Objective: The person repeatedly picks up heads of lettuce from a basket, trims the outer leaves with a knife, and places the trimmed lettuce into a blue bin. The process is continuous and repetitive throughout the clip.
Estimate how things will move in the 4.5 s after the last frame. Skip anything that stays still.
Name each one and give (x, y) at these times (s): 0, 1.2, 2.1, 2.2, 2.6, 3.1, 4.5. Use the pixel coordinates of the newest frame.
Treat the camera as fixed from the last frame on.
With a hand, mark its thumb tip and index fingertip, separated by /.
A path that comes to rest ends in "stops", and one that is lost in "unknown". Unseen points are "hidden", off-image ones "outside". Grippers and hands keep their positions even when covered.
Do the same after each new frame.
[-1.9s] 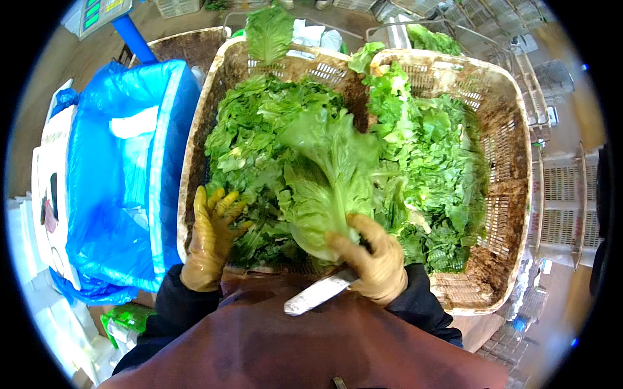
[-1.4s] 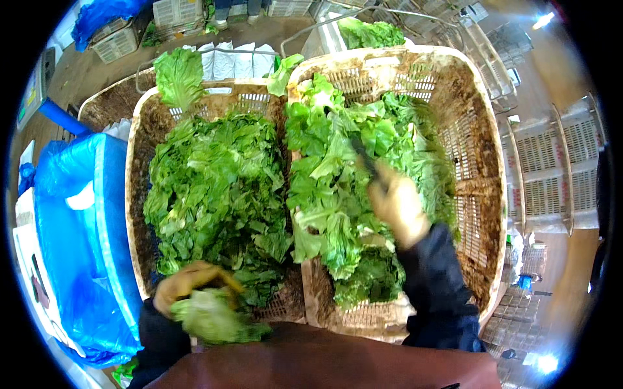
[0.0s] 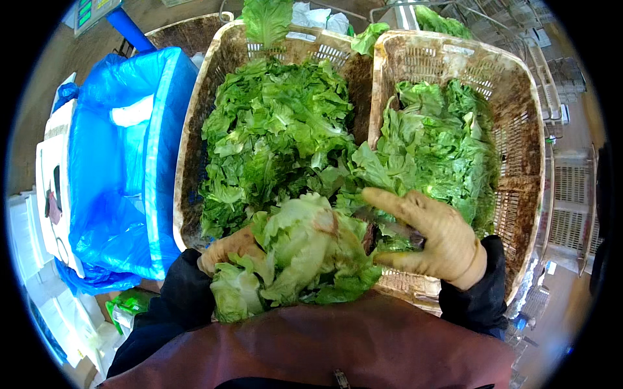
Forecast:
trimming knife: (394, 230) (353, 179) (315, 244) (335, 201) (322, 222) (304, 252) (350, 229)
lettuce head: (238, 290) (234, 289) (221, 298) (224, 302) (220, 300) (225, 287) (204, 289)
lettuce head: (311, 248) (315, 230) (281, 242) (293, 248) (261, 223) (302, 164) (260, 271)
left hand: (256, 273)/(277, 220) (232, 228)/(247, 204) (240, 279)/(288, 218) (248, 286)/(286, 226) (222, 259)/(257, 203) (195, 199)/(195, 176) (276, 227)/(278, 189)
right hand: (384, 250)/(380, 215) (334, 223)/(340, 191) (353, 219)/(335, 190) (378, 196)/(354, 168) (358, 234)/(359, 183) (323, 227)/(309, 175) (348, 249)/(331, 210)

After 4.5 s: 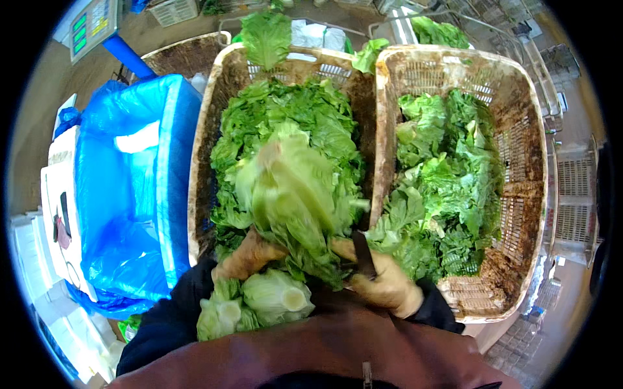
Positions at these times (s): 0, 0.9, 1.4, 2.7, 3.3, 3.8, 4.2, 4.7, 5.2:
trimming knife: (363, 255) (391, 237) (381, 211) (199, 275) (234, 248) (278, 272) (439, 170) (462, 203) (372, 227)
lettuce head: (224, 316) (231, 345) (224, 349) (114, 356) (152, 218) stops
lettuce head: (277, 297) (281, 332) (269, 327) (112, 325) (151, 184) (147, 188) stops
lettuce head: (292, 199) (309, 254) (321, 252) (137, 279) (143, 163) stops
lettuce head: hidden hidden hidden hidden hidden hidden (434, 186) (443, 188) (302, 223)
left hand: (291, 256)/(291, 218) (301, 303)/(303, 227) (284, 262)/(266, 202) (130, 233)/(141, 223) (168, 214)/(161, 186) (143, 262)/(132, 239) (226, 224)/(226, 193) (358, 253)/(365, 237) (296, 263)/(299, 215)
right hand: (361, 273)/(343, 238) (373, 256)/(366, 226) (363, 259)/(340, 216) (184, 293)/(177, 244) (210, 262)/(222, 242) (253, 291)/(249, 276) (450, 188)/(446, 158) (477, 207)/(475, 184) (391, 239)/(375, 209)

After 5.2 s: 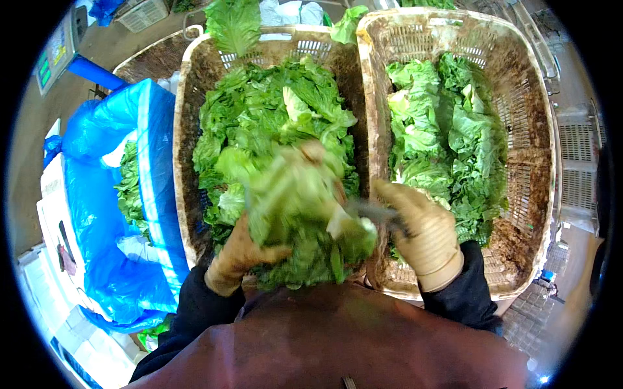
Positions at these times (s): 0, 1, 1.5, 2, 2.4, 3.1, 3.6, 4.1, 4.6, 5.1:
trimming knife: (375, 211) (305, 218) (374, 99) (307, 190) (279, 211) (487, 199) (487, 201) (503, 220) (532, 261) (535, 276)
lettuce head: (297, 214) (278, 266) (231, 246) (126, 172) (123, 174) (117, 190) stops
lettuce head: hidden hidden hidden hidden hidden hidden hidden hidden (494, 209) (478, 224)
bunch of untrimmed lettuce: (474, 131) (474, 131) (474, 131) (474, 131) (474, 131) (474, 131) (474, 148) (475, 149) (418, 109) (418, 109)
left hand: (295, 257)/(295, 203) (235, 211)/(235, 186) (175, 237)/(197, 210) (105, 184)/(104, 184) (136, 179)/(117, 178) (325, 108)/(332, 73) (477, 97)/(477, 96) (466, 98)/(478, 79) (472, 205)/(483, 176) (472, 236)/(485, 207)
right hand: (396, 223)/(377, 191) (293, 275)/(286, 235) (361, 131)/(370, 87) (281, 205)/(288, 181) (263, 225)/(266, 206) (471, 217)/(478, 203) (476, 212)/(487, 203) (485, 230)/(493, 218) (512, 244)/(515, 227) (535, 255)/(537, 246)

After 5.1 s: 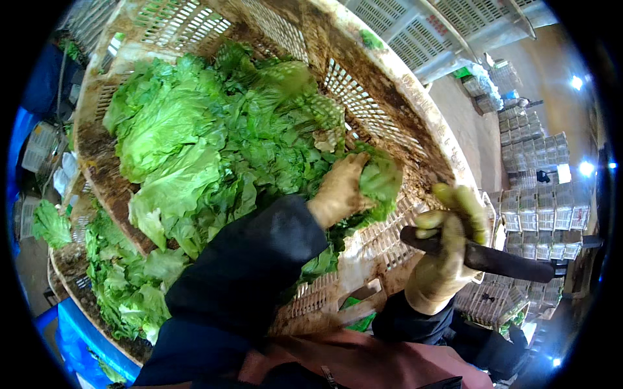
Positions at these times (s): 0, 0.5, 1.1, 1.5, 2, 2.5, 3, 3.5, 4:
trimming knife: (482, 257) (234, 305) (160, 375) (125, 369) outside (312, 71) (162, 256) (147, 334) (168, 384)
lettuce head: (372, 183) (119, 315) (163, 385) outside outside outside outside outside outside
lettuce head: hidden hidden hidden hidden hidden (280, 84) (108, 171) (182, 388) (164, 375)
left hand: (372, 203)/(366, 155) (156, 352)/(133, 278) outside/(151, 367) outside/(134, 358) (155, 386)/(155, 362) (170, 384)/(193, 381) (160, 358)/(122, 328) outside/(174, 368) outside/(153, 368)
right hand: (464, 221)/(464, 192) (225, 316)/(193, 293) outside/(148, 368) outside/(117, 357) outside (298, 84)/(321, 66) (158, 229)/(118, 187) (173, 336)/(149, 328) (161, 380)/(137, 369)

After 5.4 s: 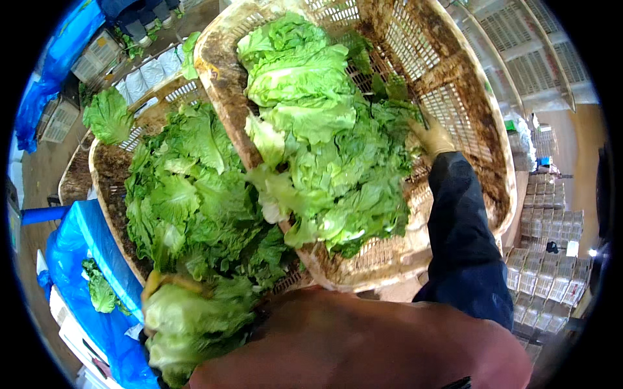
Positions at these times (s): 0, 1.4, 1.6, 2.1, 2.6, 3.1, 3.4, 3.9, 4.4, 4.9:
trimming knife: (422, 115) (237, 324) (234, 314) (225, 284) (215, 244) (200, 231) (239, 294) (130, 327) (87, 260) (70, 219)
lettuce head: (175, 360) outside outside outside outside outside outside outside (127, 326) (132, 316)
lettuce head: (200, 316) (213, 366) (213, 378) (201, 379) (194, 382) (199, 376) (208, 367) outside (121, 319) (127, 332)
lettuce head: (391, 122) (225, 295) (231, 316) (201, 308) (194, 310) (226, 316) (209, 297) (175, 345) (111, 295) (95, 239)
left hand: (159, 273)/(205, 291) (213, 333)/(214, 292) (211, 345)/(207, 299) (186, 348)/(178, 294) (176, 351)/(175, 292) (186, 333)/(200, 297) (161, 309)/(159, 287) (148, 359)/(154, 346) (119, 337)/(127, 321) (132, 298)/(130, 315)
right hand: (402, 125)/(413, 114) (266, 276)/(226, 262) (274, 246)/(247, 220) (252, 280)/(220, 270) (236, 280)/(214, 262) (212, 297)/(195, 259) (232, 312)/(197, 282) (157, 361)/(130, 337) (113, 301)/(100, 287) (95, 248)/(89, 239)

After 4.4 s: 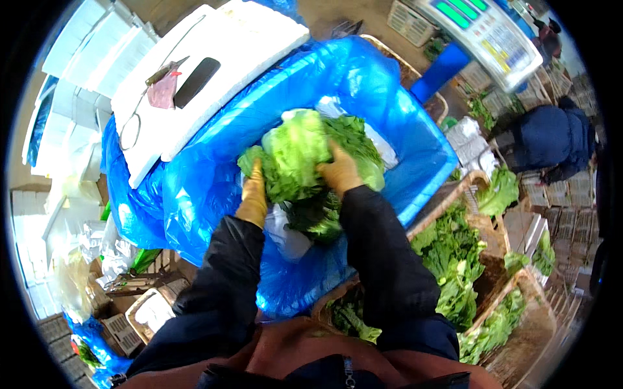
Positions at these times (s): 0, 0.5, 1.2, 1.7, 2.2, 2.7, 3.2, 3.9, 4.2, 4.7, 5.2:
trimming knife: (456, 240) (449, 162) (262, 192) (432, 323) (428, 339) (422, 355) (416, 371) (499, 342) (439, 353) (456, 364) (469, 367)
lettuce head: (261, 170) (266, 171) (227, 204) (230, 210) (233, 215) stops
lettuce head: (284, 175) (261, 179) stops
lettuce head: (300, 148) (399, 165) (284, 166) stops
lettuce head: (463, 355) (463, 355) (463, 355) (463, 355) (443, 346) (469, 347) (409, 376) (412, 366) (415, 371) (429, 354) (394, 379)
lettuce head: hidden hidden hidden hidden hidden hidden (469, 365) (469, 365) (469, 365) (436, 364) (440, 357)
left hand: (242, 153)/(260, 164) (294, 178)/(264, 164) (190, 224)/(182, 205) (235, 216)/(222, 188) (389, 347)/(401, 328) (426, 363)/(432, 344) outside/(399, 360) (405, 344)/(405, 345) (430, 345)/(440, 298) (439, 364)/(441, 316) (415, 367)/(431, 335)
right hand: (315, 171)/(324, 145) (410, 187)/(410, 169) (257, 216)/(259, 193) (408, 339)/(411, 327) (462, 353)/(467, 348) (453, 380)/(456, 372) (435, 364)/(440, 347) (473, 349)/(496, 337) (422, 369)/(431, 350) (444, 371)/(464, 357) (443, 374)/(447, 368)

